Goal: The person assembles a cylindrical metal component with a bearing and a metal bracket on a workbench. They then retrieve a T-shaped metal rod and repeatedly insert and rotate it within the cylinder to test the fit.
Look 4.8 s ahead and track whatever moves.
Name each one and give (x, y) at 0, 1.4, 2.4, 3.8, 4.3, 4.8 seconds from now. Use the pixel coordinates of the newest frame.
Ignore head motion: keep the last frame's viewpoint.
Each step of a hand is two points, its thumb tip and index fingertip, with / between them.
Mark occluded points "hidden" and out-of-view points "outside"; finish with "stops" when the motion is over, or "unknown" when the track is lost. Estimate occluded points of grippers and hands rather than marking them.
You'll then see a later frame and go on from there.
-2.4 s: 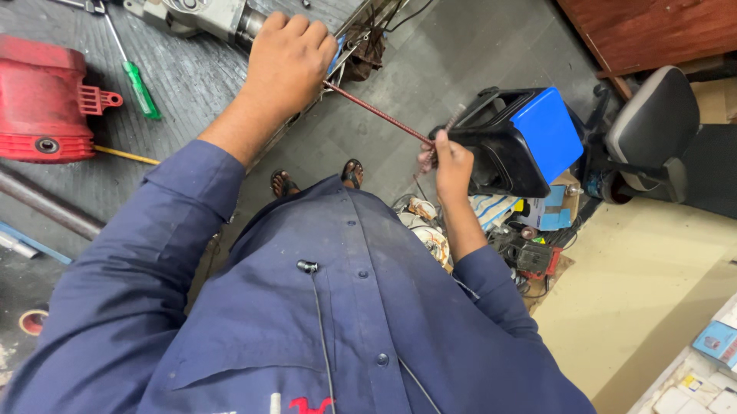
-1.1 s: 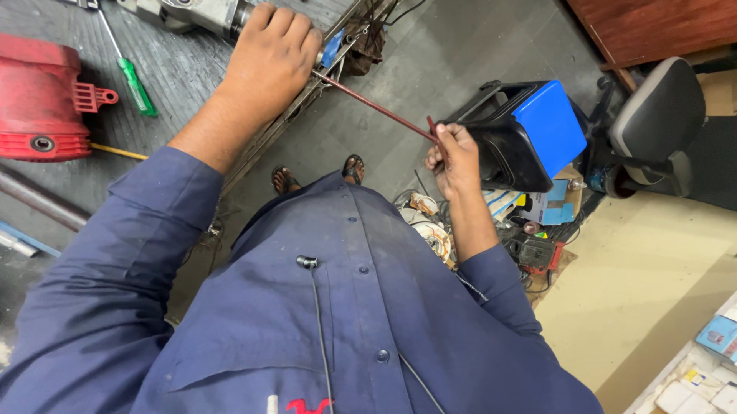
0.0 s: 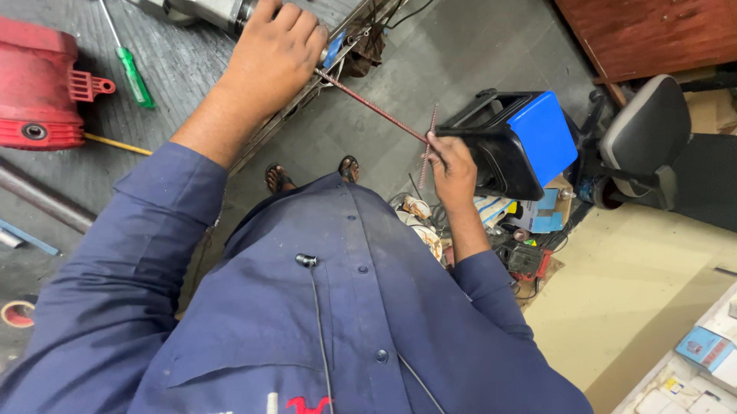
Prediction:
red T-handle wrench: (378, 110) (388, 115) (394, 116) hidden hidden hidden
grey metal gear housing with cylinder: (219, 9) outside outside outside hidden hidden
left hand: (308, 51)/(306, 37) (349, 90)/(344, 82) (347, 89)/(343, 76) (350, 51)/(353, 37) unknown
right hand: (430, 150)/(429, 131) (435, 119)/(416, 144) (422, 141)/(430, 121) unknown

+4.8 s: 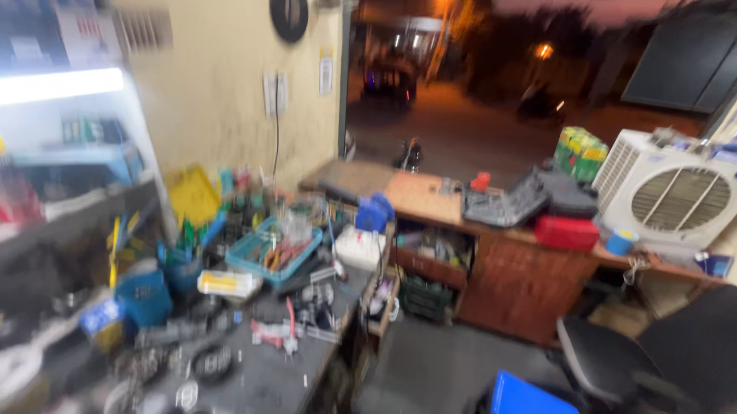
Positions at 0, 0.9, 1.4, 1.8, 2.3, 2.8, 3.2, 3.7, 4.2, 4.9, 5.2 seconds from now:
left hand: outside/(314, 408) outside outside outside outside outside outside outside/(233, 413) outside/(244, 397) outside/(234, 413) outside
right hand: (382, 412)/(386, 394) outside outside outside outside outside outside outside outside/(417, 372) outside outside

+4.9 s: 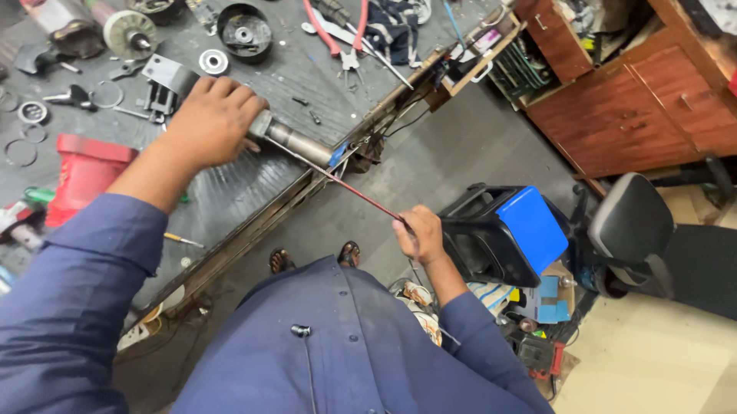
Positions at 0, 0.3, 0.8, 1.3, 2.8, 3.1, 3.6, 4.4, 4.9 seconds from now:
red T-handle wrench: (351, 190) (349, 203) (346, 194) (360, 197) (399, 160) (398, 148) (362, 198) (360, 194) (359, 183)
grey metal gear housing with cylinder: (258, 123) (258, 131) (255, 134) (261, 148) (222, 156) stops
small black bolt: (299, 100) (299, 100) (299, 100) (299, 100) hidden (297, 88) (265, 192) (263, 176) hidden
left hand: (258, 149)/(266, 104) (254, 145)/(262, 109) (242, 132)/(258, 109) (271, 175)/(269, 132) (298, 94)/(295, 93) (307, 93)/(297, 87) (262, 195)/(262, 186) (262, 174)/(263, 175) (285, 172)/(292, 172)
right hand: (394, 220)/(399, 216) (401, 221)/(398, 241) (407, 208)/(408, 231) (410, 205)/(410, 220) (433, 199)/(424, 203) (445, 186)/(437, 192) (430, 206)/(426, 206) (423, 209)/(422, 207) (427, 179)/(414, 178)

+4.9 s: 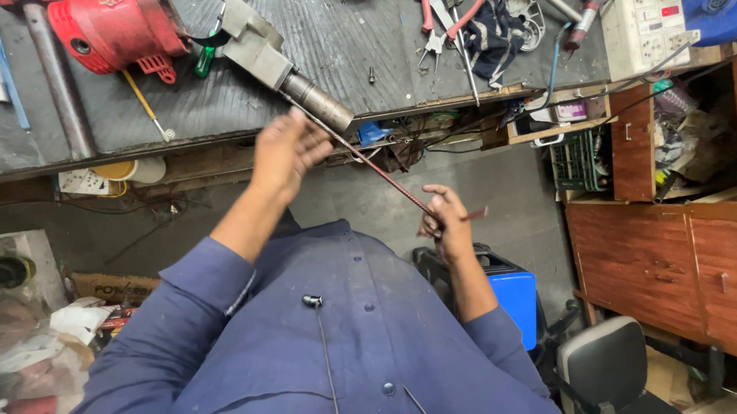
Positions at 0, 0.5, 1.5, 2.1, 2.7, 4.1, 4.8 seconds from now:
left hand: (310, 110)/(317, 115) (394, 171)/(401, 173) (385, 161)/(394, 170) (378, 161)/(388, 171) (376, 160)/(384, 170) (362, 151)/(371, 164) (368, 165)/(381, 166)
right hand: (438, 200)/(427, 193) (466, 213)/(477, 196) (439, 231)/(456, 216) (445, 210)/(433, 227) (434, 231)/(445, 217) (451, 222)/(435, 230) (433, 223)/(430, 228)

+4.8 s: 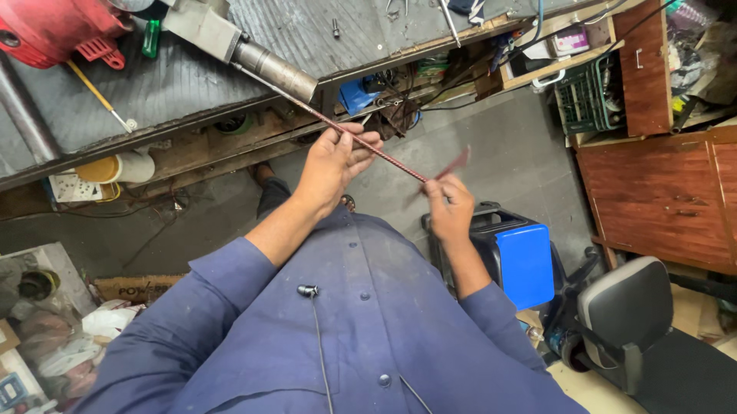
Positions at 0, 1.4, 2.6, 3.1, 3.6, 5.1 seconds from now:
red T-handle wrench: (342, 130) (338, 133) (338, 130) (341, 137) (334, 138) (330, 153)
left hand: (346, 127)/(360, 126) (336, 121)/(349, 124) (333, 114)/(344, 120) (328, 116)/(341, 122) (325, 119)/(338, 124) (320, 133)/(330, 143)
right hand: (427, 182)/(424, 187) (417, 195)/(436, 170) (422, 195)/(427, 189) (422, 195)/(423, 187) (418, 208)/(416, 189) (412, 205)/(394, 217)

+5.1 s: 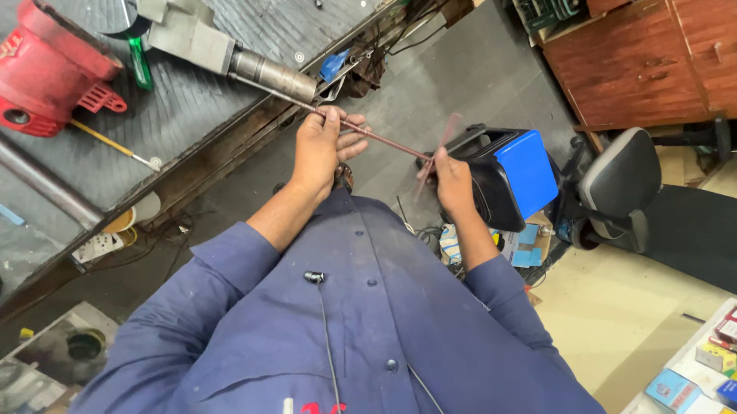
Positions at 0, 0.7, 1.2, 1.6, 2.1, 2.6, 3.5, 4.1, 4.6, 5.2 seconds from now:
left hand: (334, 105)/(345, 112) (330, 101)/(343, 107) (329, 99)/(343, 107) (325, 98)/(340, 103) (323, 98)/(336, 106) (321, 96)/(337, 106) (339, 121)/(346, 128) (263, 108)/(266, 59) (270, 108)/(262, 62) (260, 102)/(260, 65)
right hand: (431, 147)/(416, 164) (435, 158)/(439, 150) (425, 160)/(441, 145) (429, 152)/(436, 146) (434, 148)/(427, 153) (431, 155)/(438, 135) (426, 153)/(406, 164) (434, 153)/(414, 160) (433, 149)/(420, 148) (394, 164)/(420, 163)

